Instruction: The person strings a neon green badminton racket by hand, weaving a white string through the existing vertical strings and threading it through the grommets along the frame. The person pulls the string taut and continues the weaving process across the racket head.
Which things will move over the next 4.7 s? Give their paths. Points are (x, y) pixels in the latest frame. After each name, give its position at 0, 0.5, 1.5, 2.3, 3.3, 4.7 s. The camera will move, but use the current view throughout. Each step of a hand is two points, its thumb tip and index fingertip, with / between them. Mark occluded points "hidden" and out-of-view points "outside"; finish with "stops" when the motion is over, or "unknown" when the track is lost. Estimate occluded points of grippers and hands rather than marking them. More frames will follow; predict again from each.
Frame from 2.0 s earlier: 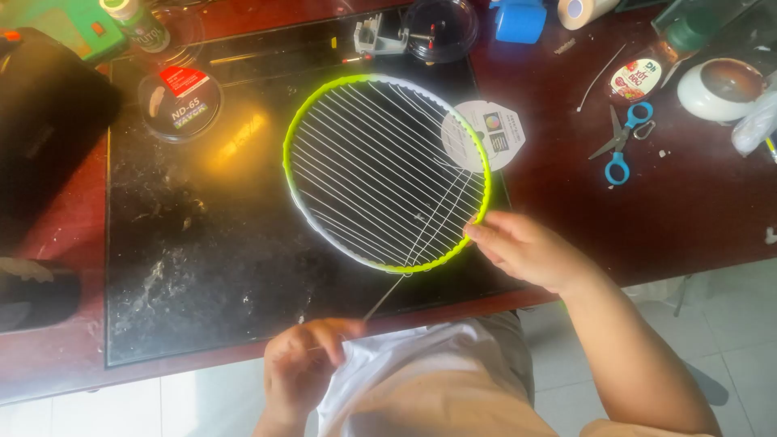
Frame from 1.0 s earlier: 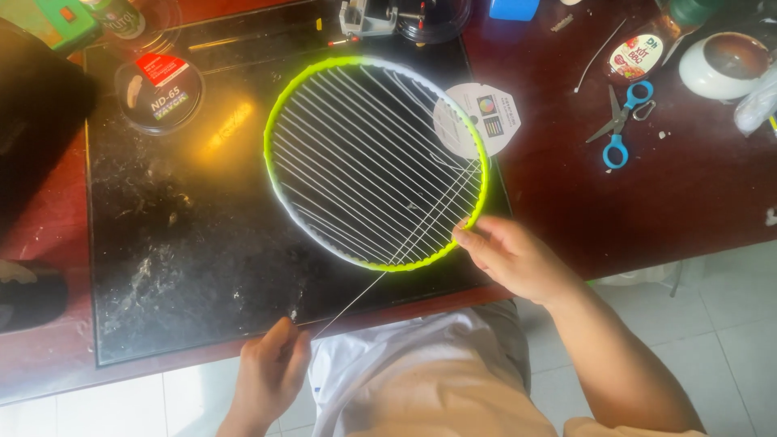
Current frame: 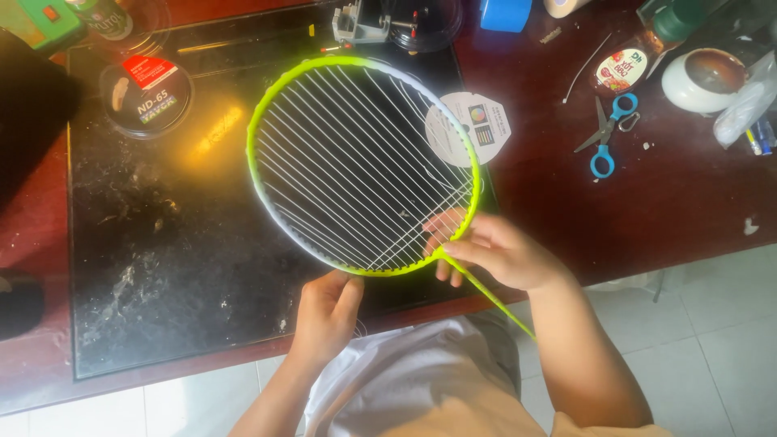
neon green badminton racket: (364, 166) (380, 128) (372, 117) (332, 118) stops
white racket string: (362, 328) (355, 273) (352, 275) (334, 294) stops
left hand: (357, 279)/(364, 288) (335, 238)/(349, 252) (336, 236)/(361, 250) (307, 224)/(328, 244) stops
right hand: (450, 245)/(430, 232) (441, 220)/(422, 213) (468, 163)/(467, 155) (496, 179)/(494, 170) (486, 195)/(498, 184) (478, 182)/(493, 171)

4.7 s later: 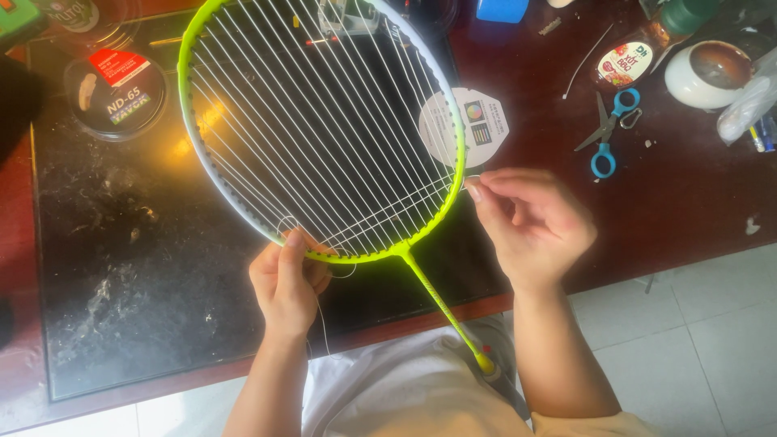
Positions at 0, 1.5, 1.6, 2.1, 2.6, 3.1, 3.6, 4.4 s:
right hand: (477, 190)/(494, 180) (467, 173)/(453, 161) (476, 171)/(465, 161) (483, 203)/(488, 198) (492, 194)/(496, 195) (497, 189)/(485, 189) (475, 191)/(480, 184) (468, 184)/(466, 176)

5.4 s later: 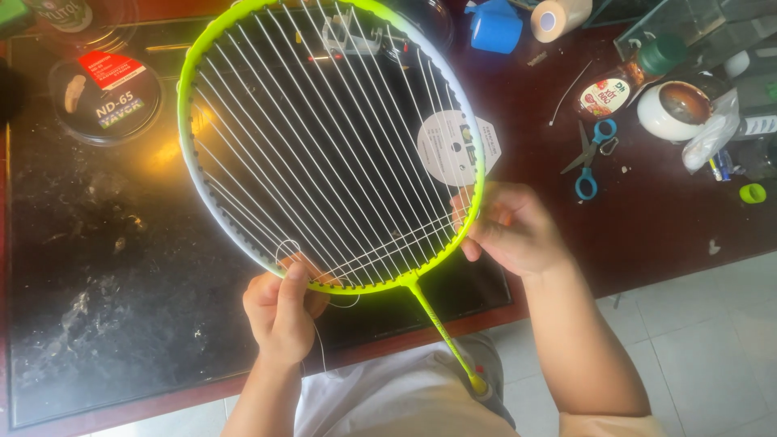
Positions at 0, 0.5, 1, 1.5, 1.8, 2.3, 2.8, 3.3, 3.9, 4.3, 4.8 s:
neon green badminton racket: (331, 142) (325, 142) (332, 141) (340, 143) (339, 140) (339, 139) (393, 123) (388, 134) (315, 160) (318, 185) (317, 190)
white racket string: (318, 334) (317, 338) (320, 338) (320, 341) (319, 340) (323, 338) (333, 288) (319, 301) (332, 275) (334, 323) (421, 293)
left hand: (295, 269)/(322, 282) (288, 268)/(317, 283) (295, 263)/(319, 280) (299, 264)/(325, 281) (299, 260)/(326, 278) (300, 258)/(326, 276) (321, 291)/(316, 287) (311, 306)/(287, 342) (322, 289)/(312, 311) (261, 328)/(268, 290) (339, 336)/(337, 309)
right hand: (475, 229)/(480, 233) (503, 198)/(500, 201) (530, 209)/(518, 215) (533, 213)/(525, 213) (496, 210)/(488, 186) (456, 258)/(439, 229) (449, 281)/(431, 286) (452, 282)/(434, 290) (410, 198)/(411, 190) (415, 203)/(412, 187) (436, 311)/(429, 309)

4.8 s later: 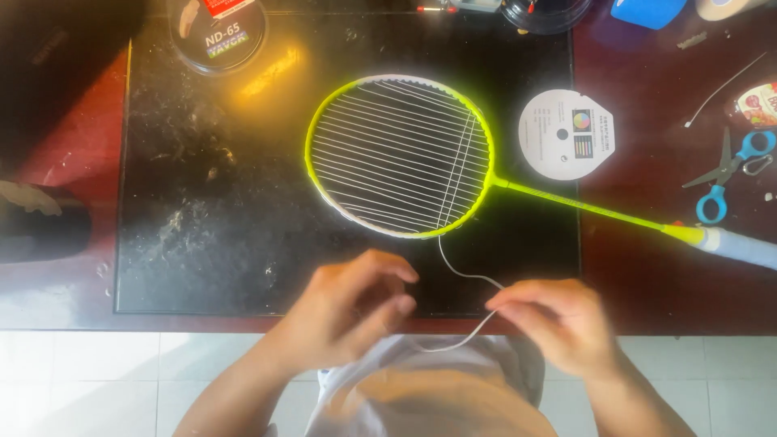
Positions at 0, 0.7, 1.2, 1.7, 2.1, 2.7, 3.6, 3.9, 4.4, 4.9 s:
white racket string: (492, 285) (463, 301) (454, 267) (442, 287) (436, 290) (441, 291) (439, 285) (440, 283) (440, 279) (438, 274)
left hand: (408, 311)/(410, 284) (434, 372)/(478, 381) (421, 293)/(454, 263) (409, 243)/(416, 226) (424, 250)/(427, 235) (425, 251)/(427, 234) (427, 249)/(431, 231) (430, 245)/(430, 231) (431, 234)/(430, 227) (431, 230)/(432, 221)
right hand: (504, 307)/(497, 304) (460, 356)/(446, 334) (444, 285)/(453, 279) (451, 255)/(456, 251) (453, 264)/(461, 263) (457, 260)/(463, 261) (446, 249)/(457, 251) (445, 248)/(454, 248) (444, 249)/(454, 247) (443, 255)/(455, 246)

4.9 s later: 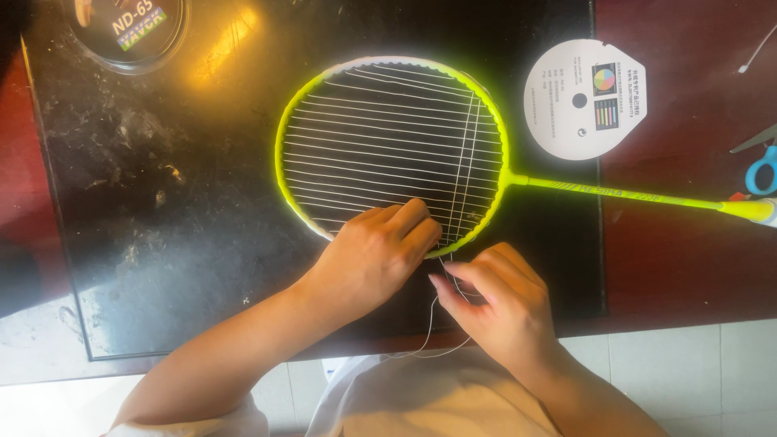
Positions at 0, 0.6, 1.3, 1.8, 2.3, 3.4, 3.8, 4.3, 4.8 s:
right hand: (439, 277)/(452, 269) (435, 287)/(449, 270) (435, 287)/(449, 269) (432, 292)/(450, 270) (434, 297)/(451, 271) (435, 273)/(443, 251) stops

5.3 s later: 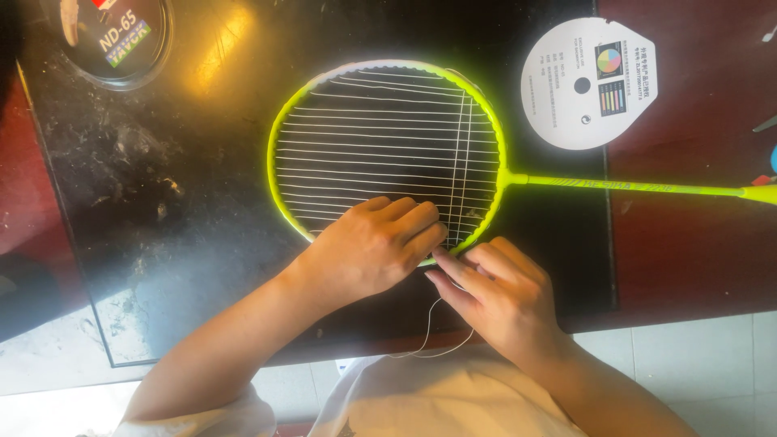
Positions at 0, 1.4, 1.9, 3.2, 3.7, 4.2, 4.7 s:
left hand: (424, 251)/(427, 237) (417, 242)/(416, 227) (427, 240)/(416, 231) (418, 244)/(424, 230) (418, 232)/(424, 216) (417, 230)/(421, 214) (423, 226)/(412, 217)
right hand: (438, 274)/(437, 249) (426, 271)/(439, 240) (426, 272)/(437, 239) (426, 277)/(439, 244) (432, 284)/(442, 244) (426, 271)/(439, 218) (419, 272)/(442, 223)

